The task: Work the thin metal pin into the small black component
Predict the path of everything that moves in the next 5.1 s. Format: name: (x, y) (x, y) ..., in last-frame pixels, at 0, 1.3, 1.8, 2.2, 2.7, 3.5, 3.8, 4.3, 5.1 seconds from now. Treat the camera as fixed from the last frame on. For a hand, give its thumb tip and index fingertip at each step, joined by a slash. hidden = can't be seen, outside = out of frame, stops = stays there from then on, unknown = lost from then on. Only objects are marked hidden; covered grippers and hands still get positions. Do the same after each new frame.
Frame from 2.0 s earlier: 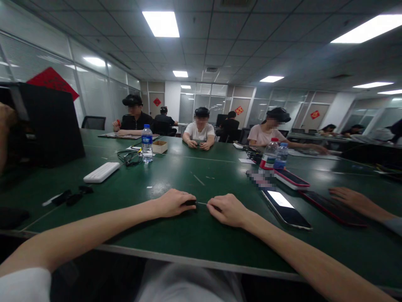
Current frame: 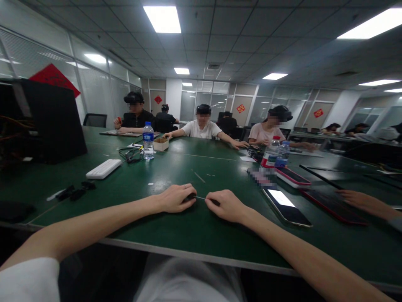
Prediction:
small black plastic component: (190, 196) (190, 193) (189, 194) (189, 193) (190, 194) (189, 192) (190, 190) stops
thin metal pin tool with black handle: (206, 199) (206, 195) (207, 195) (206, 196) (208, 193) (202, 193) (205, 190) stops
left hand: (194, 201)/(196, 196) (194, 197)/(193, 191) (192, 197)/(196, 192) (193, 197)/(194, 191) (194, 198)/(194, 192) (194, 197)/(196, 192) (193, 194)/(196, 189) (193, 190)/(195, 186) (193, 191)/(195, 186)
right hand: (206, 202)/(207, 206) (206, 197)/(207, 201) (206, 196)/(207, 200) (206, 198)/(206, 202) (207, 195)/(207, 199) (206, 198)/(200, 192) (207, 195)/(203, 189) (208, 195)/(203, 191) (208, 195)/(205, 195)

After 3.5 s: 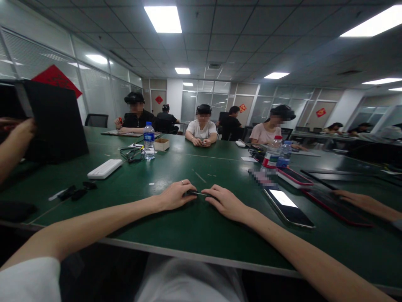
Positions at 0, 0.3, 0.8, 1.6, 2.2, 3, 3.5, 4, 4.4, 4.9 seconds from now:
thin metal pin tool with black handle: (203, 194) (206, 190) (206, 190) (207, 192) (207, 194) (208, 195) (208, 197) (208, 197) (209, 197) (211, 195)
right hand: (207, 198)/(201, 192) (208, 195)/(204, 190) (209, 195)/(204, 191) (209, 195)/(206, 195) (209, 196)/(207, 196) (209, 198)/(208, 199) (208, 198)/(209, 202) (209, 200)/(208, 203) (209, 200)/(207, 204) (212, 196)/(211, 199)

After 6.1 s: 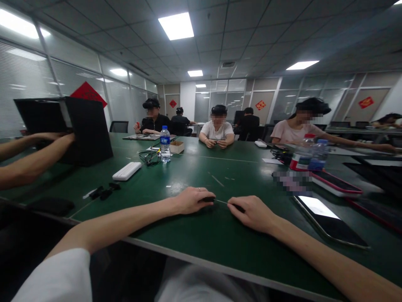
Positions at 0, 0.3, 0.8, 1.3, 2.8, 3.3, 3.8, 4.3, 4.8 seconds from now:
small black plastic component: (208, 199) (209, 200) (208, 198) (208, 199) (209, 200) (209, 201) (211, 207) (206, 202) (207, 202)
left hand: (212, 204)/(216, 198) (213, 205)/(217, 199) (212, 203)/(215, 196) (212, 204)/(214, 198) (215, 206)/(216, 200) (215, 207)/(216, 201) (216, 213)/(220, 209) (209, 208)/(217, 200) (206, 206)/(212, 198)

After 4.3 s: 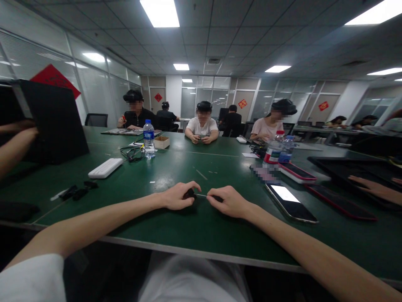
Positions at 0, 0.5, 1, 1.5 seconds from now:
left hand: (192, 199)/(200, 192) (190, 198)/(195, 190) (195, 192)/(199, 190) (196, 190)/(199, 187)

